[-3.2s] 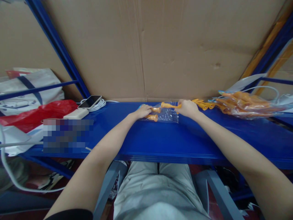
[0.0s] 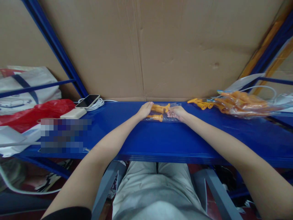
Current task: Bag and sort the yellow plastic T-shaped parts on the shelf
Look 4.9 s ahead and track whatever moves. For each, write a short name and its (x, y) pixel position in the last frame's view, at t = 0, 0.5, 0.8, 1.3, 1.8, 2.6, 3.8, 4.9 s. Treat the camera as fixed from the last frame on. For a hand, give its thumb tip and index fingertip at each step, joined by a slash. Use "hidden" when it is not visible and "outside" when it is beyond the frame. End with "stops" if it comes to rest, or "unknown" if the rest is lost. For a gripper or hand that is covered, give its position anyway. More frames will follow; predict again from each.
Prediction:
clear plastic bag of yellow parts: (162, 112) (161, 112) (160, 110) (161, 110) (158, 109) (155, 108) (159, 109) (161, 110)
yellow plastic T-shaped part: (161, 108) (159, 107) (158, 105) (157, 105) (155, 104) (152, 104) (156, 105) (159, 106)
yellow plastic T-shaped part: (198, 103) (198, 103) (198, 103) (195, 101) (193, 103) (182, 109) (175, 107) (170, 110)
left hand: (151, 102)/(154, 104) (153, 107)/(153, 112) (153, 108)/(154, 112) (153, 108)/(154, 107) unknown
right hand: (167, 108)/(167, 109) (167, 110)/(167, 108) (167, 109)/(165, 107) (192, 101)/(191, 101) (191, 106)/(193, 105) (185, 109)/(182, 109) (178, 108)/(176, 108) (174, 111)/(173, 112)

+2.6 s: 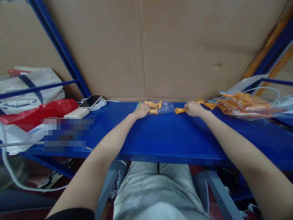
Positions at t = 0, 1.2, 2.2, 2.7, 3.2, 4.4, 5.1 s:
clear plastic bag of yellow parts: (156, 108) (161, 109) (163, 111) stops
yellow plastic T-shaped part: (153, 105) (158, 106) (161, 106) (161, 106) stops
yellow plastic T-shaped part: (184, 110) (177, 108) (172, 111) (172, 110) (172, 110) (169, 112) (165, 112)
left hand: (149, 107)/(150, 106) (153, 109)/(154, 107) (156, 110)/(159, 108) (156, 108)/(159, 107) (156, 107)/(159, 107) (157, 107)/(159, 107) (153, 106)/(152, 105)
right hand: (186, 110)/(183, 110) (180, 108)/(178, 108) (175, 111)/(174, 113) (174, 112)/(174, 113) (173, 112)/(174, 113) (171, 113)/(173, 116) (173, 111)/(173, 112)

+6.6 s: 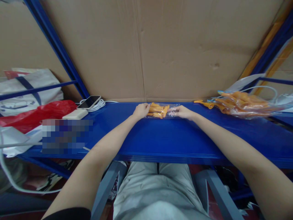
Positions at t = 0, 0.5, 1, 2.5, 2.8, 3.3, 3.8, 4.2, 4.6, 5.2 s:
yellow plastic T-shaped part: (205, 104) (205, 104) (205, 104) (203, 103) (194, 104) (181, 108) (181, 109) (179, 110) (179, 107) (180, 99)
right hand: (168, 115)/(165, 112) (168, 112)/(166, 110) (168, 115)/(162, 111) (201, 106)/(203, 103) (191, 106)/(192, 106) (182, 108)/(177, 105) (187, 111)/(181, 106) (186, 110)/(181, 109) (185, 110)/(184, 108) (185, 101)/(186, 98)

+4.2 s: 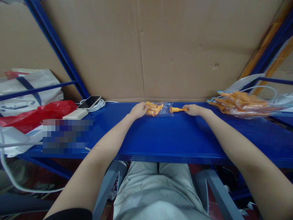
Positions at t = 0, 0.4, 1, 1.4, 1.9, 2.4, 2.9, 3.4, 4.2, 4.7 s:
clear plastic bag of yellow parts: (157, 109) (157, 109) (157, 109) (157, 110) (159, 109) (160, 109) (162, 109) stops
yellow plastic T-shaped part: (179, 110) (179, 107) (180, 99) (176, 106) (172, 108) (172, 108) (169, 108) (168, 107) (170, 108) (167, 109)
left hand: (146, 106)/(145, 107) (147, 106)/(146, 108) (147, 106)/(146, 107) (147, 106)/(146, 107) (147, 106)/(147, 108) (149, 106)/(151, 108) (153, 107)/(156, 104) (156, 109)/(160, 106) (154, 107)/(156, 105) (157, 109)/(159, 105)
right hand: (186, 110)/(181, 109) (185, 110)/(184, 109) (185, 101)/(186, 98) (183, 106)/(182, 103) (178, 110)/(176, 107) (178, 111)/(175, 110) (175, 110)/(173, 109) (173, 107)/(174, 105) (176, 111)/(176, 110) (171, 114)/(171, 110)

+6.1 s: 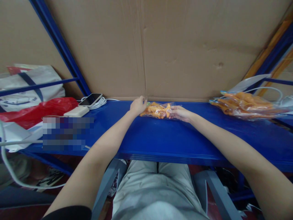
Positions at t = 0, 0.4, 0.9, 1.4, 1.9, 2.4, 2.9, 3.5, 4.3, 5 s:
left hand: (146, 101)/(146, 101) (148, 103)/(145, 111) (151, 103)/(149, 112) (151, 103)/(148, 107) (151, 103)/(149, 108) (151, 104)/(150, 108) (151, 104)/(151, 108) (151, 104)/(151, 107) (152, 104)/(151, 107) (153, 105)/(153, 102)
right hand: (165, 113)/(164, 112) (167, 112)/(166, 110) (165, 110)/(168, 113) (169, 114)/(172, 117) (174, 117)/(171, 119) (166, 110)/(173, 113) (167, 109)/(169, 110) (168, 111)/(169, 108) (169, 109)/(172, 110) (175, 103)/(175, 103)

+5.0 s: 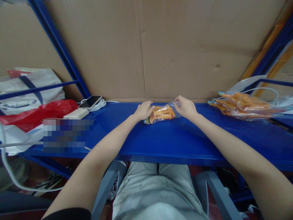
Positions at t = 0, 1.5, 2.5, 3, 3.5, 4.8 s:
left hand: (153, 106)/(153, 103) (154, 108)/(154, 107) (153, 108)/(154, 108) (153, 106)/(153, 106) (151, 106)/(150, 105) (147, 111)/(151, 113)
right hand: (174, 104)/(174, 104) (174, 106)/(171, 109) (171, 105)/(171, 110) (170, 108)/(169, 108) (173, 106)/(172, 106) (173, 109)/(172, 111)

